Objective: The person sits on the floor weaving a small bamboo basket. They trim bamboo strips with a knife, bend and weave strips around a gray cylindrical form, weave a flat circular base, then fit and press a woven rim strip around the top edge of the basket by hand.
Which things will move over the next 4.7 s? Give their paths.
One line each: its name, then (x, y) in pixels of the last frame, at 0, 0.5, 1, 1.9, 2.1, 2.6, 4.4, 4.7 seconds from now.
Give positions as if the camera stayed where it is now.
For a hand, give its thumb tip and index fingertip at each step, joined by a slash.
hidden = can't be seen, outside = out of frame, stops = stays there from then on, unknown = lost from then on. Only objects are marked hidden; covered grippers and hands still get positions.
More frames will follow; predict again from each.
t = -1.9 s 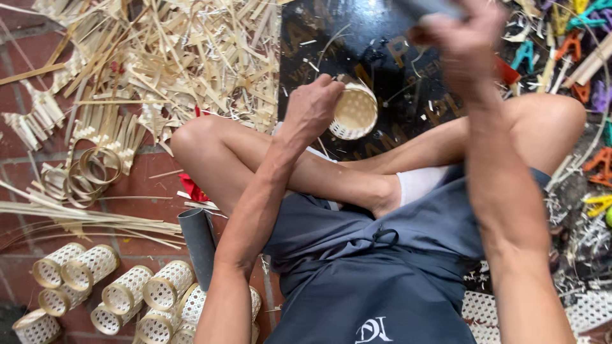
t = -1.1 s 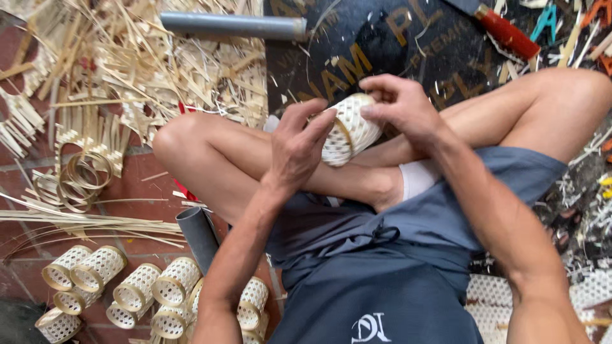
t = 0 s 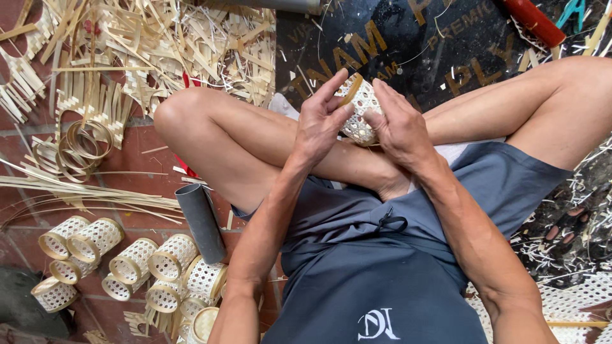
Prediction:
small woven bamboo basket: (358, 109) (362, 112) (374, 64) (377, 67) (381, 64) (380, 66) (384, 76) (384, 76)
long narrow gray pipe: (263, 3) (263, 3) (263, 3) (263, 3) (263, 3) (263, 3) outside (390, 77)
left hand: (352, 106)/(346, 72) (356, 107)/(356, 85) (382, 102)/(396, 79) (355, 59)/(353, 52) (360, 53)/(357, 47) (356, 74)/(354, 66) (285, 3)/outside (262, 67)/(284, 20)
right hand: (365, 113)/(377, 83) (363, 113)/(378, 83) (423, 66)/(422, 54) (402, 59)/(402, 51) (398, 36)/(395, 32) (401, 72)/(401, 53) unknown

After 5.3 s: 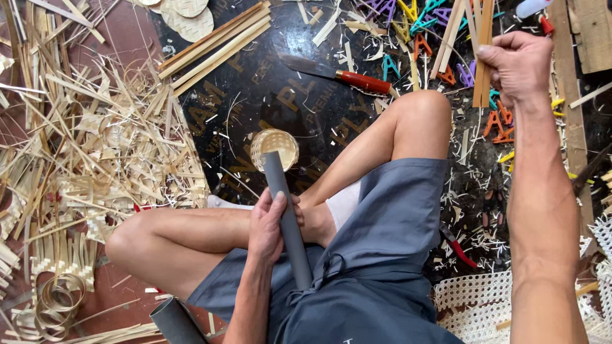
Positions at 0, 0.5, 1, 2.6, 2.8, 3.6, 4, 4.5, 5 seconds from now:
long narrow gray pipe: (287, 220) (290, 224) (289, 210) (268, 233) (275, 228) (289, 221) (281, 238) (335, 261) (295, 218)
flat bamboo strip: (483, 53) (497, 54) (337, 198) (145, 148) stops
flat bamboo strip: hidden hidden hidden (480, 53) (499, 55) (372, 241) (321, 195) (266, 224) (330, 218)
left hand: (281, 194)/(289, 195) (285, 197)/(293, 196) (279, 207)/(298, 193) (242, 218)/(272, 204) (251, 215)/(279, 203) (272, 214)/(306, 216) (265, 237)/(303, 231) (314, 264)/(339, 265) (280, 212)/(310, 219)
right hand: (475, 41)/(479, 38) (493, 39)/(489, 43) (336, 193)/(334, 187) (469, 21)/(475, 27) (492, 45)/(494, 42) (364, 233)/(354, 221) (343, 174)/(330, 178) (244, 248)/(224, 249) (327, 227)/(327, 210)

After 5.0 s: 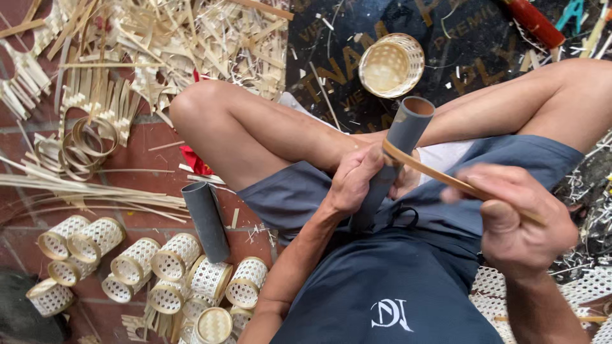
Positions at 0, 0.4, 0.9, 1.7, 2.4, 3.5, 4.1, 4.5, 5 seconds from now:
long narrow gray pipe: (390, 162) (388, 200) (325, 154) (325, 154) (338, 167) (396, 156) (363, 169) (367, 180) (335, 172)
flat bamboo strip: (454, 182) (402, 192) (360, 148) (327, 121) hidden hidden hidden hidden hidden
flat bamboo strip: hidden hidden hidden hidden hidden (517, 159) (444, 197) (437, 171) (392, 111)
left hand: (373, 149)/(397, 168) (371, 186)/(401, 209) (294, 134)/(327, 119) (297, 135)/(331, 132) (313, 136)/(350, 126) (386, 142)/(404, 150) (339, 162)/(379, 165) (341, 174)/(385, 180) (304, 158)/(345, 156)
right hand: (481, 196)/(474, 173) (415, 141)/(414, 142) (418, 149)/(421, 133) (434, 172)/(442, 131) outside (473, 148)/(471, 148) (546, 217)/(514, 204) (497, 145)/(483, 151) (485, 22)/(473, 30)

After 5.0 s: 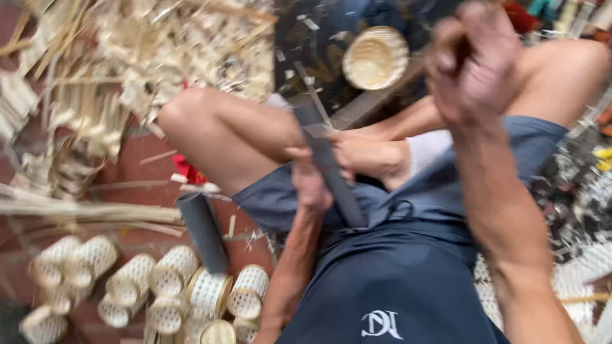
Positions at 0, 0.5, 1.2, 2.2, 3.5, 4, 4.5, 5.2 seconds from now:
long narrow gray pipe: (328, 164) (332, 164) (359, 158) (379, 185) (410, 199) (368, 132) (406, 156) (377, 178)
flat bamboo strip: (378, 97) (198, 2) stops
flat bamboo strip: hidden hidden outside (424, 177) (418, 197) (415, 117) (417, 152) (382, 175)
left hand: (297, 153)/(337, 149) (314, 137)/(345, 129) (353, 130)/(372, 129) (355, 183)/(392, 192) (406, 175)/(438, 206) (404, 131)/(408, 82) (401, 165)/(410, 147) (371, 151)/(399, 177)
right hand: (457, 1)/(446, 10) outside outside (490, 115)/(472, 113) (456, 142)/(444, 153) (447, 124)/(457, 70) (440, 158)/(429, 108) (369, 141)/(376, 122)

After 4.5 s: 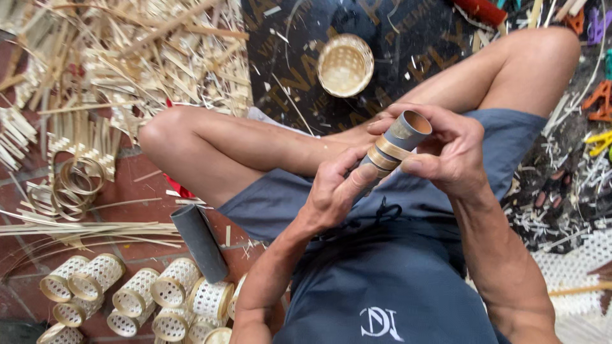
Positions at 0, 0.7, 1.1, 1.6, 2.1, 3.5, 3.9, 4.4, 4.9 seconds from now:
long narrow gray pipe: (382, 159) (356, 182) (229, 29) (189, 68) (226, 91) stops
flat bamboo strip: (386, 155) (354, 180) (269, 62) (297, 84) (347, 164) (339, 150) (327, 159) (322, 156) (347, 182)
dark metal snips: (552, 191) (552, 191) (552, 191) (552, 191) (544, 172) (414, 195) (384, 212) (376, 207) (408, 198)
left hand: (373, 169)/(383, 150) (346, 156)/(376, 179) (216, 45)/(212, 11) (192, 47)/(193, 39) (296, 165)/(303, 144) (387, 175)/(384, 173) (352, 193)/(348, 197) (346, 188)/(340, 189) (309, 173)/(311, 174)
right hand: (406, 161)/(394, 112) (334, 149)/(338, 131) (281, 88)/(281, 76) (300, 125)/(299, 121) (546, 163)/(558, 156) (424, 222)/(417, 209) (403, 243)/(401, 238) (389, 226)/(381, 213) (404, 216)/(402, 209)

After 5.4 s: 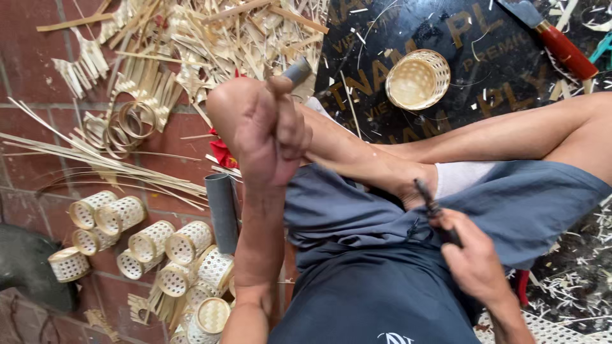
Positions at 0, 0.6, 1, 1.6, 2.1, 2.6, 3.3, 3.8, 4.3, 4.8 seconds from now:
flat bamboo strip: (330, 164) (342, 147) (343, 152) (346, 153) (338, 147) (336, 147) (340, 145) (375, 148) (448, 169) (450, 167)
dark metal snips: (435, 212) (436, 196) (414, 204) (400, 208) (401, 204) (395, 201) (390, 204) (485, 225) (593, 248) (593, 248)
left hand: (270, 103)/(294, 96) (400, 174)/(403, 165) (383, 188)/(379, 185) (375, 192)/(366, 191) (377, 184)/(366, 185) (373, 178)/(363, 180) (369, 174)/(358, 181) (265, 88)/(294, 112) (312, 103)/(335, 131) (357, 151)/(370, 169)
right hand: (447, 241)/(441, 221) (440, 213)/(447, 210) (426, 243)/(430, 241) (414, 248)/(415, 244) (413, 236)/(408, 224) (404, 239)/(392, 216) (409, 242)/(409, 237) outside (555, 194)/(529, 168) (516, 144)/(508, 141)

